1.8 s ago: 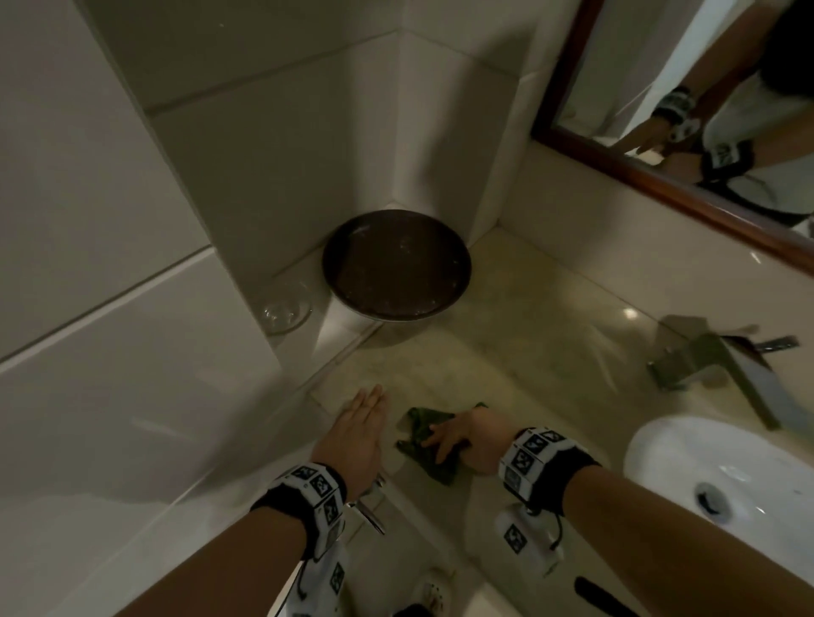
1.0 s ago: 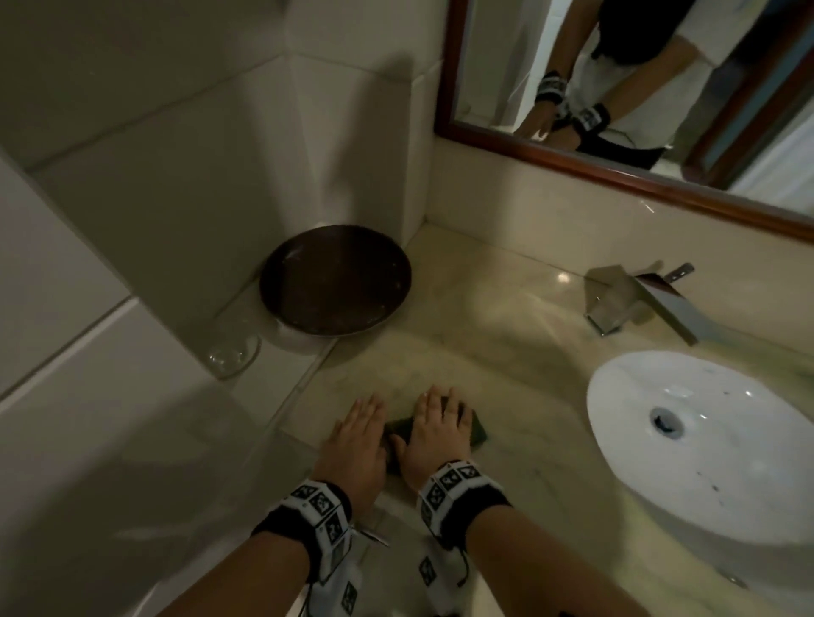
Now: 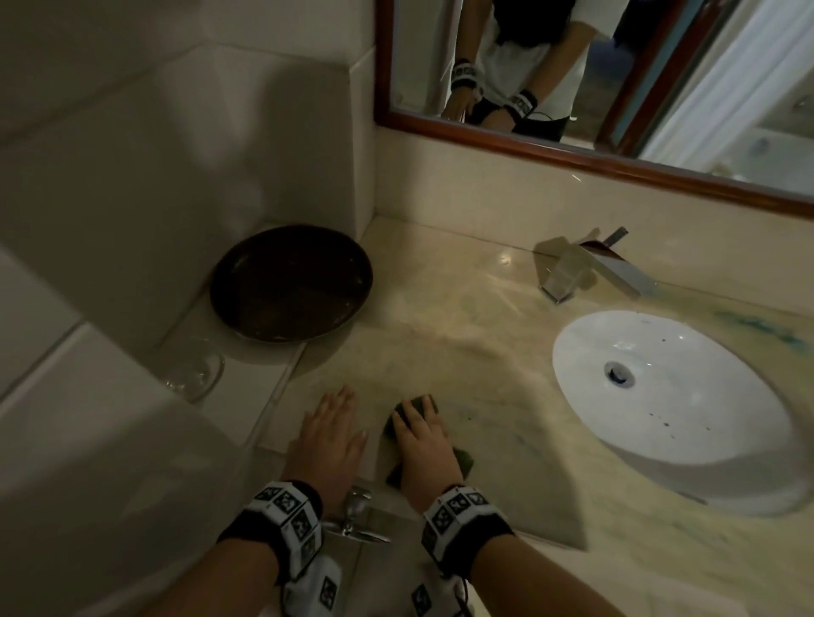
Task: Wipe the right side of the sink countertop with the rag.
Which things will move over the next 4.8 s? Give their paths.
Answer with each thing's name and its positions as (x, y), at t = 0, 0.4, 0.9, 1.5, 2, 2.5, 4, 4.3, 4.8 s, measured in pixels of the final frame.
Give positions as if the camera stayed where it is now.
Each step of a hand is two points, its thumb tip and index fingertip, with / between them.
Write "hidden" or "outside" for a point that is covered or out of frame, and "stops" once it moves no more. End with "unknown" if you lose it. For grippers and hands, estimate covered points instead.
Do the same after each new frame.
dark green rag: (422, 440) (422, 452) (486, 412) (479, 423) (512, 405) (511, 419) (544, 434) (599, 422) (469, 422)
left hand: (366, 425)/(354, 388) (366, 430)/(356, 387) (351, 439)/(340, 396) (391, 447)/(370, 403) (411, 443)/(395, 400) (460, 431)/(441, 393) (449, 435)/(431, 393) (426, 434)/(410, 389) (417, 421)/(400, 380)
right hand: (392, 463)/(392, 404) (385, 461)/(383, 414) (468, 424)/(473, 375) (455, 419)/(447, 382) (510, 417)/(502, 371) (480, 417)/(478, 381) (525, 462)/(511, 400) (585, 435)/(597, 393) (436, 433)/(431, 393)

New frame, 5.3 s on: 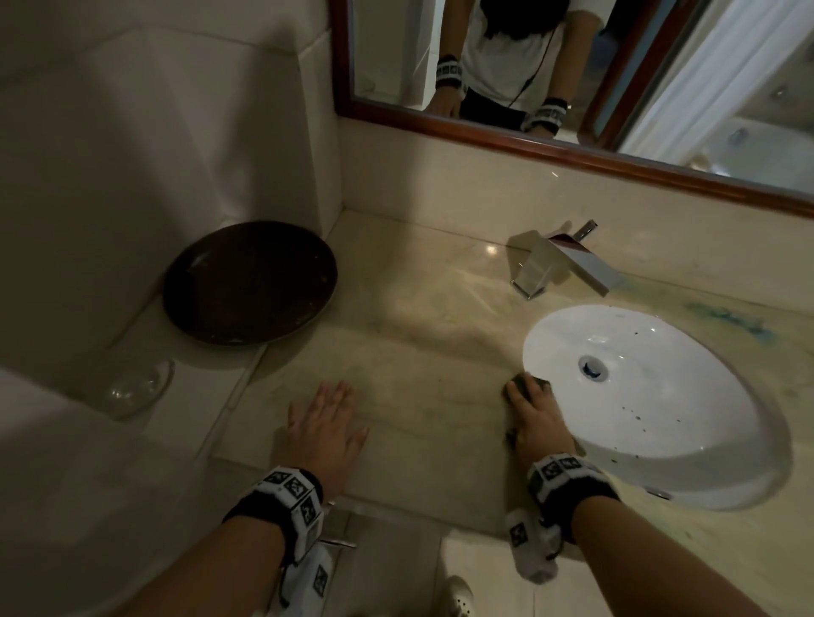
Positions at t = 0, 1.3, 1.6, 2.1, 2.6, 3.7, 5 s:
dark green rag: (529, 405) (541, 392) (481, 363) (413, 443) (520, 402) (541, 361) (496, 460)
left hand: (361, 426)/(351, 383) (348, 411)/(339, 374) (327, 421)/(320, 382) (322, 429)/(312, 389) (320, 447)/(312, 400) (351, 447)/(338, 400) (448, 451)/(425, 411)
right hand: (512, 429)/(512, 380) (528, 399)/(542, 372) (475, 376)/(494, 336) (384, 465)/(375, 412) (508, 413)/(526, 385) (527, 381)/(534, 343) (495, 494)/(475, 438)

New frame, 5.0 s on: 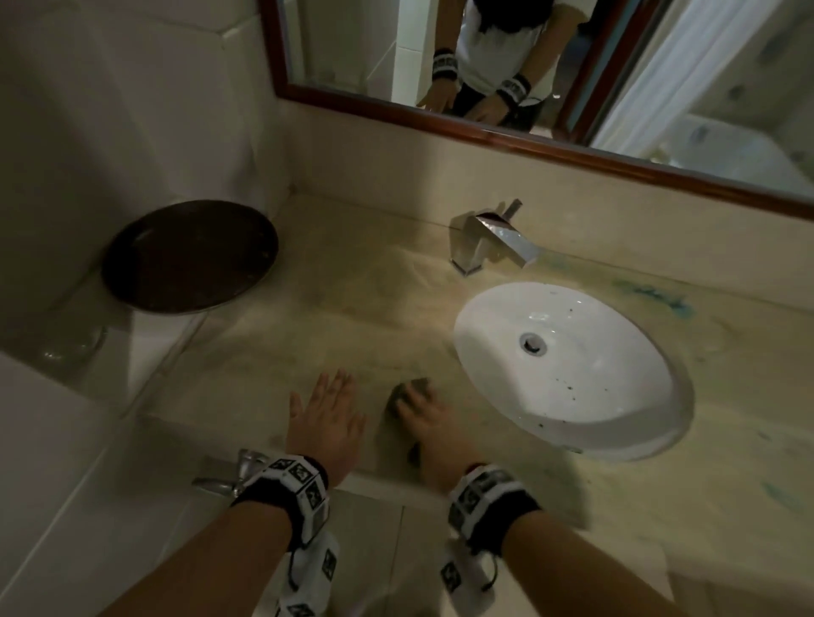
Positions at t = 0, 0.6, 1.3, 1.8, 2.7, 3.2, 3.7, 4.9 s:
dark green rag: (413, 415) (496, 412) (328, 409) (418, 417) (367, 395) (539, 430) (555, 446) (569, 483)
left hand: (364, 405)/(350, 372) (368, 420)/(353, 380) (274, 414)/(269, 375) (270, 410)/(260, 370) (311, 402)/(303, 364) (394, 418)/(386, 374) (455, 429)/(440, 386) (525, 437)/(503, 394)
right hand: (410, 446)/(395, 396) (493, 440)/(468, 397) (323, 439)/(313, 383) (416, 449)/(399, 401) (354, 434)/(335, 385) (537, 450)/(521, 404) (570, 469)/(553, 414) (586, 528)/(547, 481)

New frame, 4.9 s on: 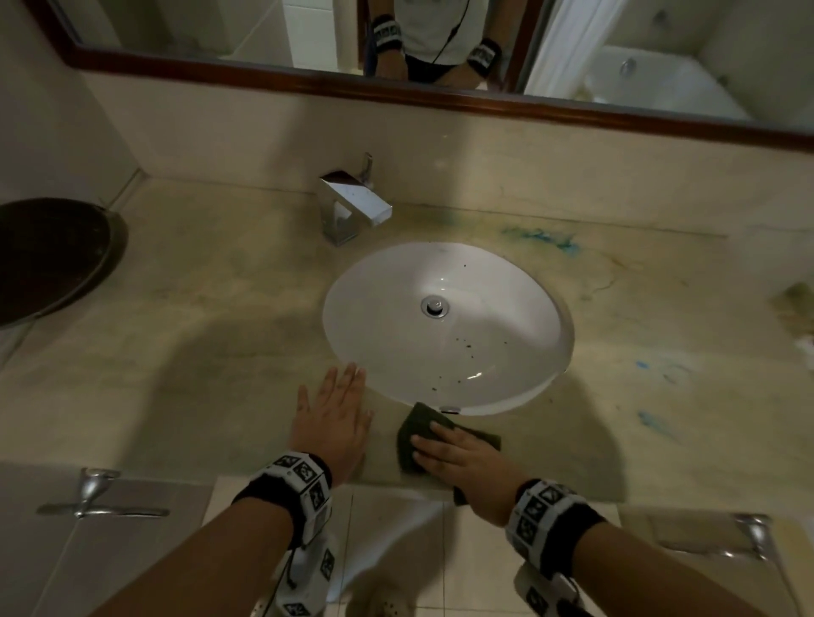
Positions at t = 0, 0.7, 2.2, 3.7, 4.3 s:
dark green rag: (439, 445) (606, 401) (534, 441) (454, 380) outside
left hand: (366, 408)/(362, 365) (406, 403)/(400, 363) (436, 369)/(441, 335) (462, 350)/(465, 317) (604, 404)/(572, 357)
right hand: (458, 488)/(413, 447) (621, 416)/(626, 382) (503, 444)/(547, 417) (458, 376)/(447, 355) outside/(808, 421)

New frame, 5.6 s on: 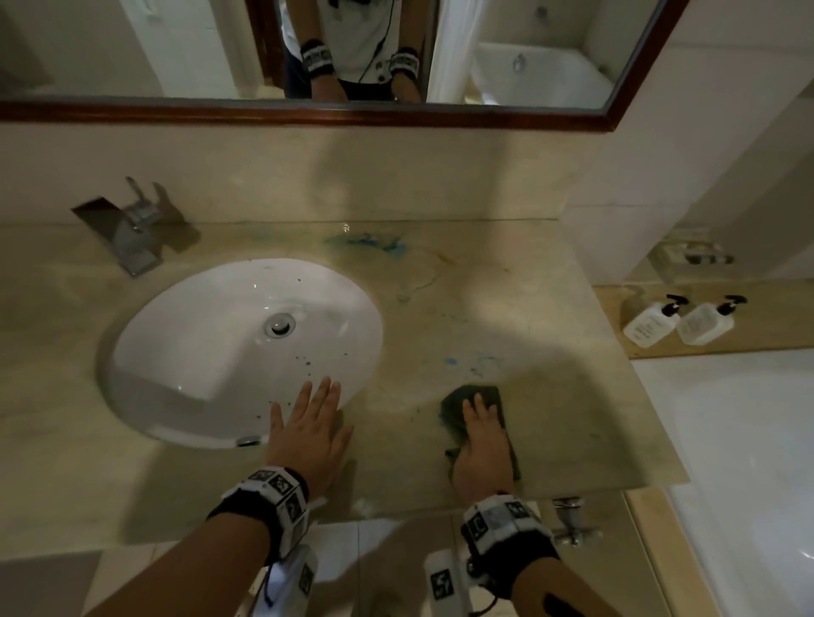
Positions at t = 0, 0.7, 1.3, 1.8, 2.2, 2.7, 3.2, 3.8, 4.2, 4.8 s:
dark green rag: (474, 424) (488, 432) (433, 410) (419, 431) (324, 419) (251, 382) (342, 426) (255, 360) (250, 396) (557, 334)
left hand: (350, 420)/(336, 380) (290, 424)/(292, 378) (269, 409)/(265, 366) (228, 402)/(250, 357) (186, 390)/(213, 345) (159, 379)/(182, 336) (166, 393)/(185, 350) (142, 374)/(155, 334) (189, 369)/(191, 329) (353, 354)/(344, 317)
right hand: (464, 432)/(468, 397) (469, 444)/(492, 405) (447, 418)/(441, 383) (394, 440)/(423, 404) (298, 426)/(333, 387) (248, 377)/(244, 357) (332, 440)/(351, 413) (268, 367)/(266, 334) (265, 396)/(262, 370) (575, 338)/(573, 312)

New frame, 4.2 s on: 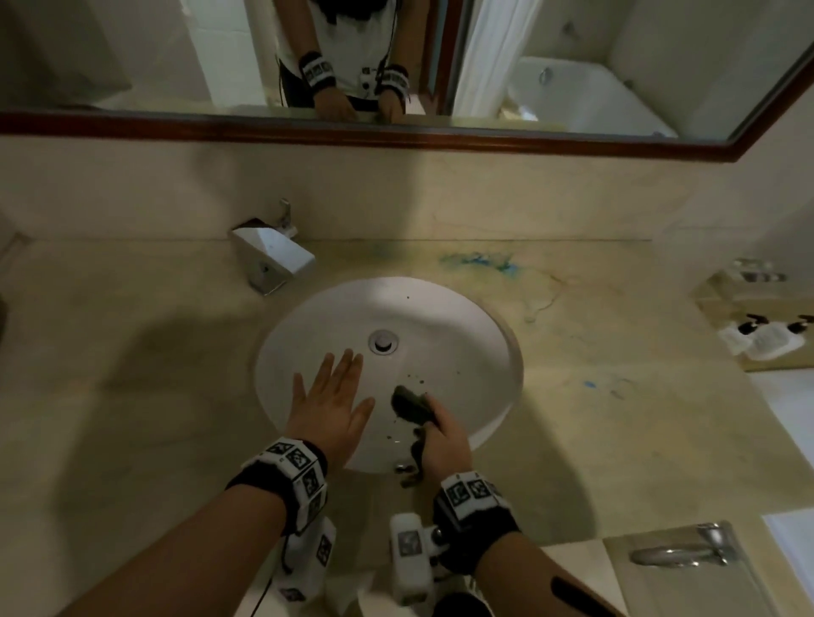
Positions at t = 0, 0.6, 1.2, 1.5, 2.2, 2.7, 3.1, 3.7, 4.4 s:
dark green rag: (413, 420) (701, 359) (698, 362) (613, 376) (672, 373) (591, 374) (686, 375) (567, 384) (704, 339)
left hand: (371, 395)/(357, 353) (529, 380)/(495, 340) (549, 373)/(527, 339) (552, 377)/(529, 342) (539, 401)/(497, 356) (536, 399)/(500, 356) (517, 399)/(479, 358) (478, 403)/(447, 363) (521, 383)/(498, 344)
right hand: (431, 420)/(421, 393) (725, 363)/(716, 337) (682, 375)/(689, 342) (614, 390)/(589, 365) (650, 383)/(665, 353) (613, 383)/(587, 357) (666, 393)/(679, 357) (558, 405)/(551, 362) (724, 352)/(706, 327)

